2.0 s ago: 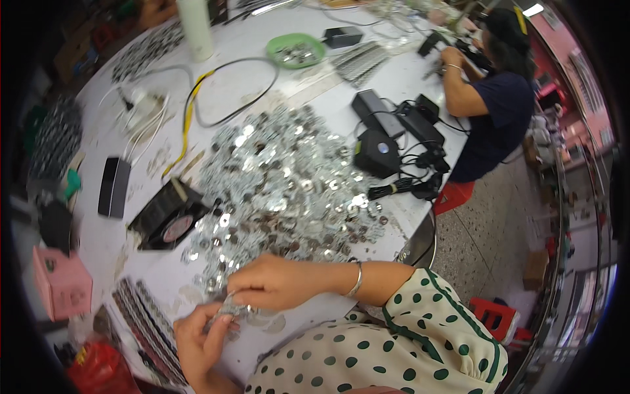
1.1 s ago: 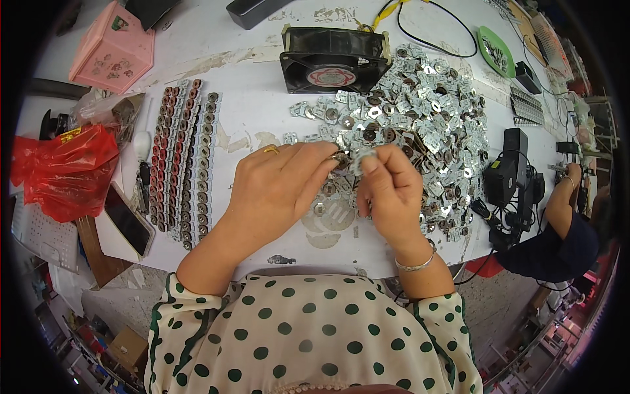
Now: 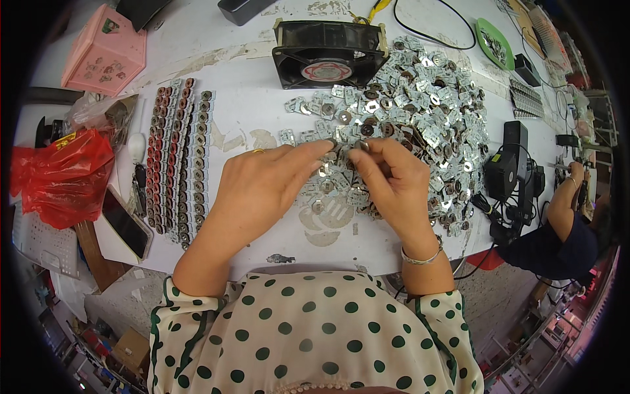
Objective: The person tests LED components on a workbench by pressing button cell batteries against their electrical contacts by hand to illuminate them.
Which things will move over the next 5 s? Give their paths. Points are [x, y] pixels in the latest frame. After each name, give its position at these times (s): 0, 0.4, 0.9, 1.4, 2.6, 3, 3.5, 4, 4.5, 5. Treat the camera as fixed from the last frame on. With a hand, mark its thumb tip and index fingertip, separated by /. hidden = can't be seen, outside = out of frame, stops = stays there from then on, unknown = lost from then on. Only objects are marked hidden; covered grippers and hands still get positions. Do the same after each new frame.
strip of white LED circuit boards: [332, 154] [305, 181] [307, 177] [320, 152] [305, 189] [330, 163] [337, 159] [340, 159] [314, 164] [325, 191]
silver button cell battery: [360, 147] hidden hidden hidden [330, 182] [346, 168] [364, 151] [357, 156] [351, 160] [348, 178]
left hand: [310, 168]/[319, 148] [304, 188]/[298, 185] [304, 185]/[305, 178] [312, 160]/[315, 146] [302, 192]/[300, 191] [327, 169]/[327, 158] [324, 164]/[327, 152] [326, 167]/[331, 156] [314, 170]/[318, 151] [319, 197]/[313, 183]
right hand: [358, 156]/[363, 155] [337, 187]/[338, 191] [338, 179]/[340, 186] [350, 170]/[353, 180] [330, 198]/[332, 201] [354, 164]/[361, 173] [355, 161]/[360, 172] [355, 159]/[356, 173] [355, 169]/[355, 159] [347, 183]/[346, 197]

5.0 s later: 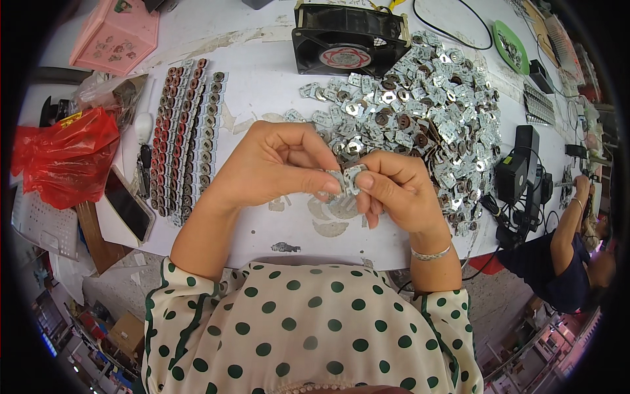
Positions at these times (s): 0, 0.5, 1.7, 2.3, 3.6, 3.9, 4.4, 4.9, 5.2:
strip of white LED circuit boards: [337, 179] [355, 147] [318, 156] [325, 162] [349, 152] [344, 175] [358, 149] [363, 154] [358, 146]
silver button cell battery: [361, 167] hidden hidden hidden [370, 151] [368, 165] [383, 143] [384, 141] [392, 141]
left hand: [331, 185]/[325, 170] [339, 152]/[346, 139] [302, 161]/[298, 145] [310, 164]/[301, 150] [342, 154]/[344, 138] [335, 172]/[341, 157] [344, 156]/[347, 143] [350, 165]/[354, 154] [347, 159]/[351, 146]
right hand: [360, 172]/[358, 187] [374, 149]/[373, 162] [359, 165]/[345, 187] [352, 177]/[354, 187] [378, 155]/[377, 151] [370, 172]/[367, 192] [377, 151]/[371, 166] [381, 145]/[376, 164] [389, 144]/[383, 163]

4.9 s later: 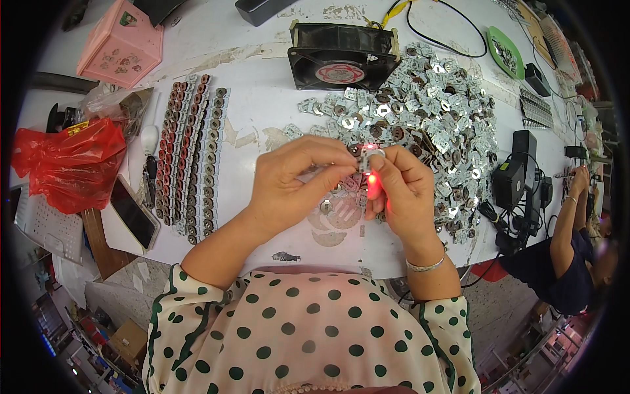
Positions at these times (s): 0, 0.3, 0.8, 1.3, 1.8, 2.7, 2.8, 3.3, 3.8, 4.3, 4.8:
strip of white LED circuit boards: [358, 165] [353, 158] [342, 154] [343, 168] [352, 161] [347, 154] [350, 157] [354, 161] [355, 160] [362, 162] [335, 159]
silver button cell battery: [378, 153] [386, 152] [380, 150] [367, 167] [379, 153] [377, 153] [368, 158] [381, 151] [378, 153] hidden hidden
left hand: [346, 176]/[349, 166] [343, 171]/[346, 158] [337, 160]/[341, 143] [335, 171]/[331, 157] [340, 170]/[340, 154] [340, 160]/[343, 146] [338, 160]/[340, 146] [340, 170]/[343, 155] [334, 163]/[340, 150] [339, 167]/[349, 156] [321, 161]/[324, 147]
right hand: [376, 157]/[372, 175] [383, 156]/[378, 174] [377, 157]/[376, 159] [368, 175]/[360, 178] [376, 159]/[369, 176] [376, 162]/[374, 160] [370, 168]/[369, 167] [376, 160]/[372, 176] [374, 160]/[373, 179] [375, 160]/[372, 177] [357, 173]/[359, 169]

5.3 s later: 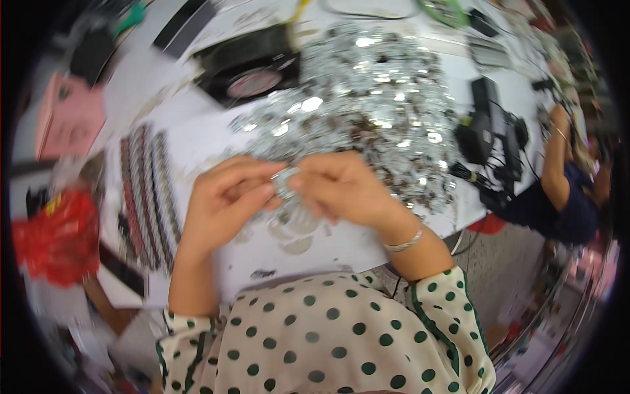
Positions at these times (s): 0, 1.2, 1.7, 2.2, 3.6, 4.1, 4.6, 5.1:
strip of white LED circuit boards: [165, 197] [168, 221] [150, 214] [179, 231] [224, 230] [212, 219] [216, 222] [228, 239]
silver button cell battery: hidden [366, 105] [270, 232] [260, 214] [281, 195] [287, 173] stops
left hand: [263, 188]/[272, 165] [168, 178]/[147, 161] [119, 212]/[88, 181] [209, 238]/[195, 223] [259, 231]/[259, 220] [258, 201]/[251, 188] [250, 207]/[255, 185] [262, 234]/[267, 227]
right hand: [291, 181]/[297, 201] [362, 116]/[373, 119] [275, 231]/[276, 222] [266, 221]/[266, 212] [281, 200]/[289, 217] [286, 180]/[290, 194] [289, 188]/[292, 180] [283, 207]/[292, 225]

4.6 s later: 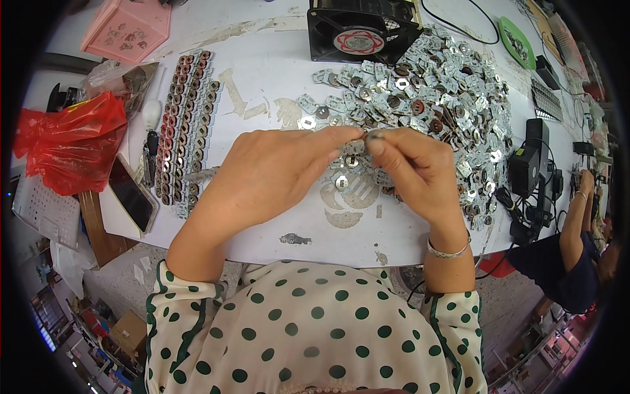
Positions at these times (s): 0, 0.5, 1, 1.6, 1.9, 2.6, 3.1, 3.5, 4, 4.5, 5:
strip of white LED circuit boards: [281, 158] [293, 178] [282, 148] [286, 147] [291, 151] [302, 156] [297, 168] [286, 154] [290, 156] [303, 167] [302, 170]
silver button cell battery: [374, 135] [377, 135] [381, 135] [384, 124] [380, 132] [375, 143] [373, 152] [385, 129] [385, 128] [374, 154] [367, 161]
left hand: [327, 154]/[339, 134] [338, 183]/[342, 180] [341, 145]/[345, 130] [336, 146]/[353, 131] [337, 145]/[338, 132] [336, 154]/[330, 149] [335, 174]/[334, 168] [343, 155]/[347, 140] [347, 155]/[351, 136] [332, 163]/[332, 159] [332, 177]/[331, 178]
right hand: [374, 150]/[377, 145] [373, 162]/[371, 186] [376, 143]/[376, 161] [392, 132]/[392, 128] [386, 139]/[385, 137] [384, 145]/[383, 146] [370, 163]/[369, 166] [379, 135]/[379, 150] [380, 133]/[383, 146] [375, 160]/[371, 155] [364, 167]/[360, 177]

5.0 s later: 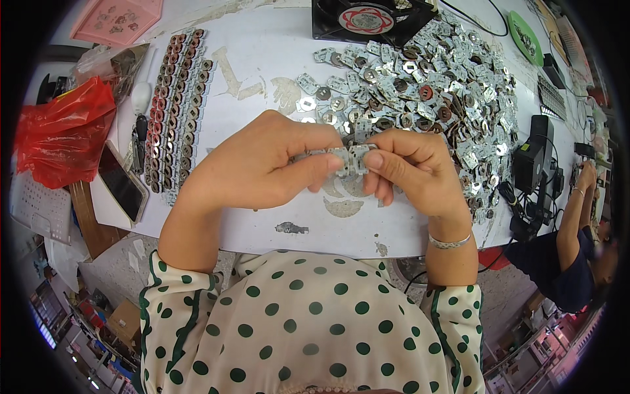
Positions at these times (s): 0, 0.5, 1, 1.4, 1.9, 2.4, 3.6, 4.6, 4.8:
strip of white LED circuit boards: [300, 157] [287, 141] [291, 138] [308, 144] [313, 140] [304, 132] [307, 148] [315, 133] [315, 132]
silver button cell battery: [370, 148] [382, 123] [389, 112] [371, 134] [385, 115] [389, 117] [378, 144] [395, 122] [395, 116]
left hand: [332, 165]/[331, 166] [340, 137]/[341, 127] [347, 136]/[351, 116] [335, 144]/[337, 130] [349, 144]/[344, 139] [343, 130]/[347, 112] [326, 155]/[323, 152] [344, 136]/[350, 120] [345, 132]/[354, 116]
right hand: [367, 155]/[363, 165] [373, 132]/[378, 141] [383, 120]/[381, 132] [377, 142]/[375, 134] [381, 126]/[376, 145] [382, 123]/[381, 139] [379, 154]/[376, 157] [386, 130]/[386, 142] [387, 126]/[384, 137]

